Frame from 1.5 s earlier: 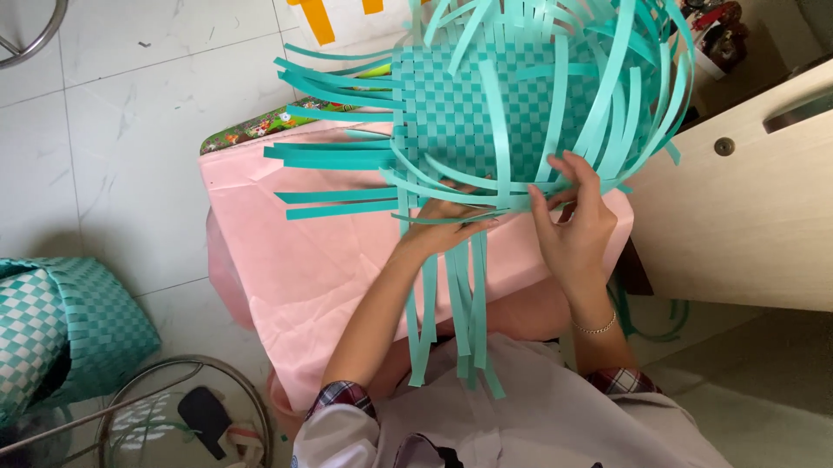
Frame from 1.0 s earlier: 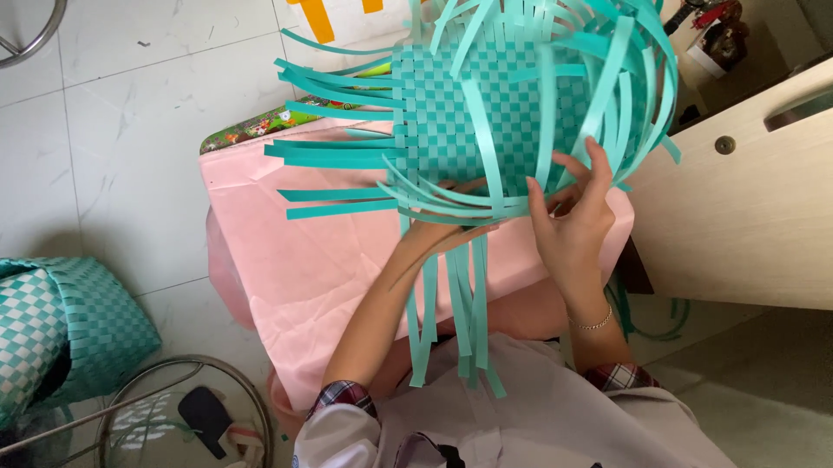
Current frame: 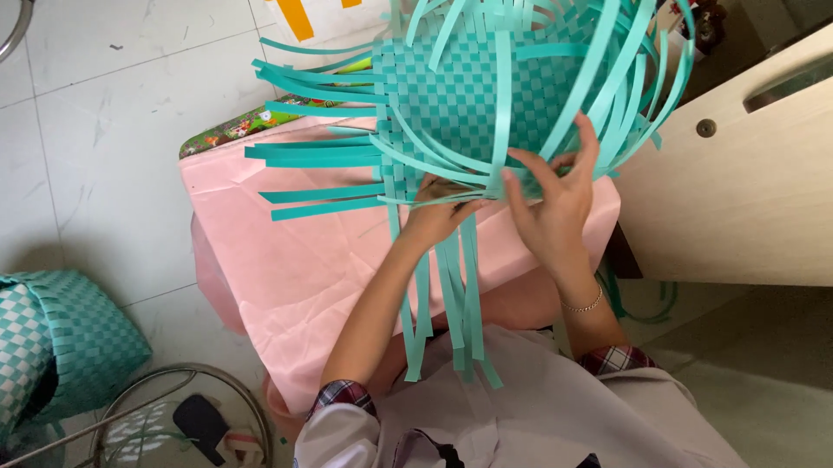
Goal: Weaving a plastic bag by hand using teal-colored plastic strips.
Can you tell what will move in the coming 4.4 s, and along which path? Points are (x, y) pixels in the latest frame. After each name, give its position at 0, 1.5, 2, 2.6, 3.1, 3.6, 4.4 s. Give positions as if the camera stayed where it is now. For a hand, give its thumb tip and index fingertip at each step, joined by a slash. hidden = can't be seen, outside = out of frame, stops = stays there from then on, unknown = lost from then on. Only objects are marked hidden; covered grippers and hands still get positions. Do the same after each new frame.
partly woven teal plastic-strip bag: (487, 120) (476, 114) (475, 114) (472, 114) (462, 103) (465, 117) (462, 116)
left hand: (486, 204)/(483, 199) (487, 193)/(486, 194) (484, 190)/(483, 177) (449, 197)/(456, 187) (464, 205)/(467, 196) (454, 239)/(457, 243) (447, 188)/(451, 151)
right hand: (514, 165)/(514, 154) (530, 135)/(529, 138) (488, 155)/(476, 128) (484, 191)/(442, 144) (478, 162)/(516, 150) (498, 194)/(500, 180) (487, 170)/(499, 138)

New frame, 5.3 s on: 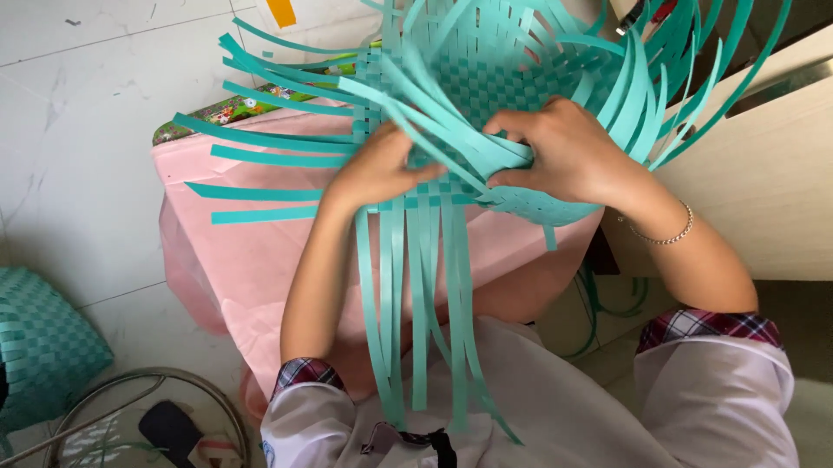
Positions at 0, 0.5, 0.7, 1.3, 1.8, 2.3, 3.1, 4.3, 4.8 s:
partly woven teal plastic-strip bag: (482, 120) (486, 120) (487, 121) (479, 117) (466, 116) (457, 118) (468, 115) (464, 109) (467, 107)
left hand: (441, 169)/(450, 119) (489, 177)/(490, 149) (487, 169)/(482, 137) (477, 150)/(469, 132) (463, 139)/(465, 129) (465, 152)/(470, 133) (435, 211)/(453, 200) (412, 185)/(440, 184) (462, 169)/(447, 154)
right hand: (496, 184)/(490, 139) (503, 172)/(502, 158) (513, 157)/(500, 147) (508, 155)/(506, 157) (537, 158)/(540, 145) (469, 189)/(510, 162) (498, 164)/(510, 143) (486, 156)/(503, 135) (484, 160)/(486, 149)

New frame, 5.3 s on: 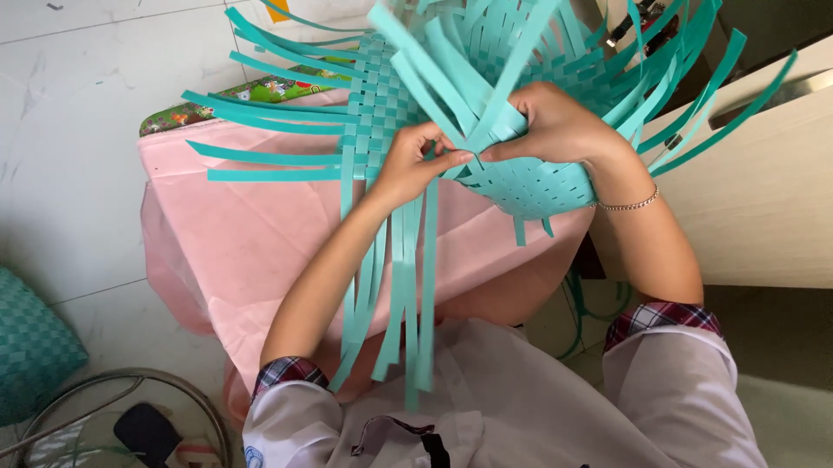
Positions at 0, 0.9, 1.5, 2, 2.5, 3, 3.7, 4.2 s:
left hand: (472, 156)/(449, 161) (479, 155)/(449, 158) (474, 150)/(464, 156) (469, 143)/(439, 150) (456, 143)/(447, 147) (476, 154)/(473, 151) (477, 147)/(469, 134) (471, 148)/(465, 131)
right hand: (483, 159)/(492, 149) (473, 156)/(500, 151) (489, 136)/(480, 127) (483, 141)/(540, 119) (489, 157)/(488, 150) (487, 135)/(517, 141) (490, 137)/(492, 143) (492, 111)/(511, 100)

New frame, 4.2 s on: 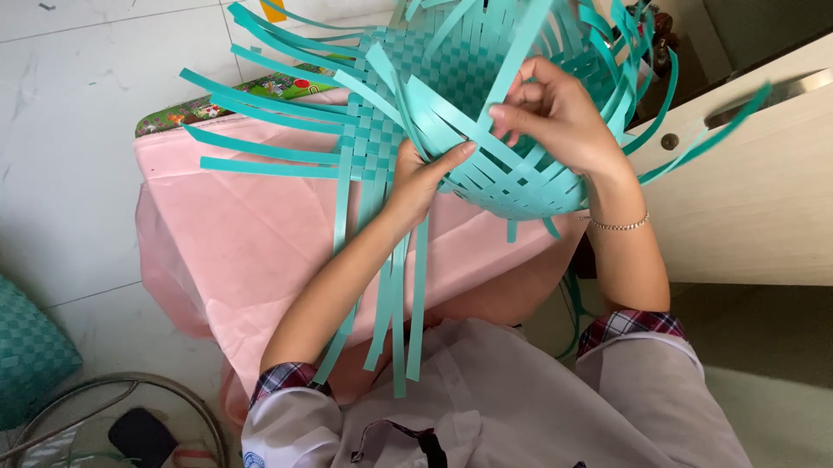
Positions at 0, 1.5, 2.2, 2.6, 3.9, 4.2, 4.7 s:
left hand: (471, 147)/(465, 130) (399, 140)/(363, 161) (401, 158)/(379, 111) (387, 136)/(369, 129) (449, 171)/(428, 148) (445, 141)/(441, 139) (352, 89)/(325, 51)
right hand: (492, 109)/(511, 99) (578, 112)/(575, 130) (582, 112)/(574, 116) (595, 115)/(589, 118) (584, 122)/(582, 120) (591, 123)/(589, 128) (589, 126)/(591, 142)

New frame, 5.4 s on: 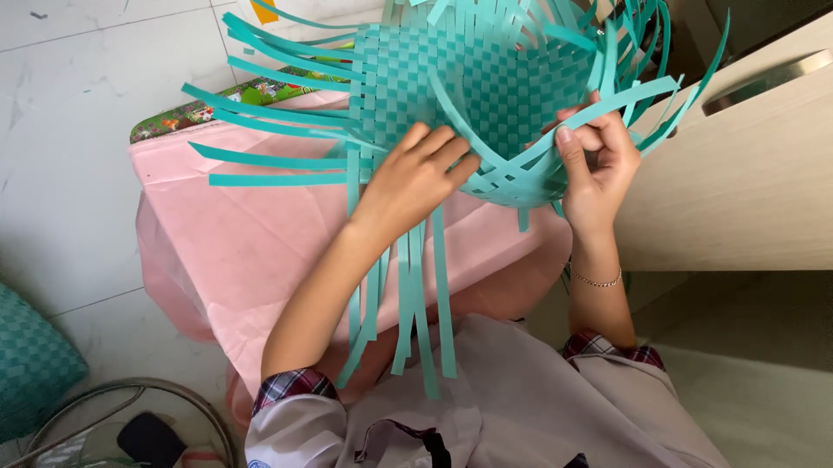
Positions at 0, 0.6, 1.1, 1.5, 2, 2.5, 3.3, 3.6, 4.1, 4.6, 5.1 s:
partly woven teal plastic-strip bag: (479, 104) (482, 105) (479, 104) (477, 105) (484, 105) (480, 108) (471, 108) (465, 105) (445, 105) (450, 103) (463, 94)
left hand: (456, 156)/(462, 167) (468, 147)/(461, 114) (426, 157)/(419, 153) (472, 171)/(472, 140) (476, 192)/(475, 177) (466, 180)/(473, 171) (442, 187)/(460, 174) (441, 183)/(452, 175) (418, 184)/(413, 174) (347, 147)/(355, 124) (441, 187)/(453, 165)
right hand: (564, 122)/(561, 121) (569, 126)/(567, 131) (562, 131)/(564, 146) (535, 131)/(539, 145) (519, 143)/(533, 155) (622, 162)/(621, 157) (543, 203)/(568, 191) (462, 200)/(474, 175) (428, 206)/(447, 181) (462, 175)/(454, 165) (497, 149)/(479, 127)

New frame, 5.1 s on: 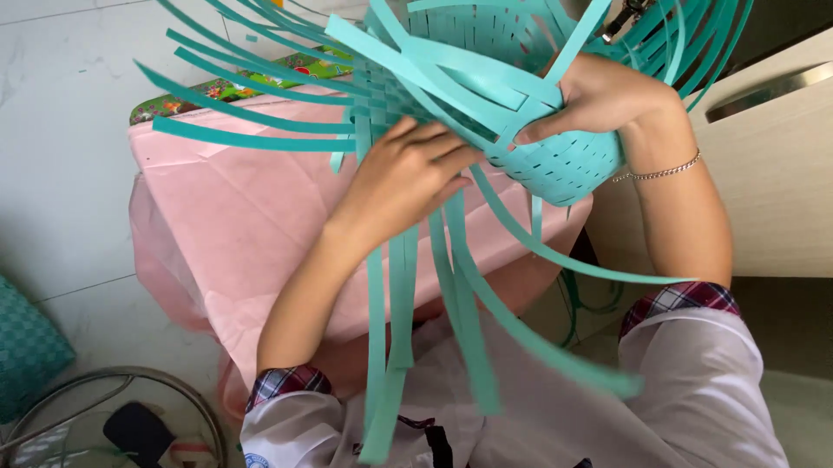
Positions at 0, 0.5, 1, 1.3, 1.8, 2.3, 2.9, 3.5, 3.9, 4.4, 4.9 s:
left hand: (460, 181)/(475, 160) (440, 148)/(436, 136) (479, 147)/(459, 135) (471, 134)/(432, 138) (466, 130)/(436, 134) (466, 131)/(427, 121) (466, 130)/(409, 56) (469, 138)/(395, 53) (466, 138)/(400, 52) (470, 138)/(398, 50) (440, 118)/(351, 48)
right hand: (518, 146)/(499, 123) (519, 135)/(505, 115) (520, 125)/(508, 106) (518, 123)/(497, 86) (505, 124)/(497, 86) (507, 124)/(518, 110) (504, 117)/(494, 95) (512, 115)/(520, 106) (510, 117)/(532, 112) (510, 115)/(574, 89) (507, 129)/(513, 122)

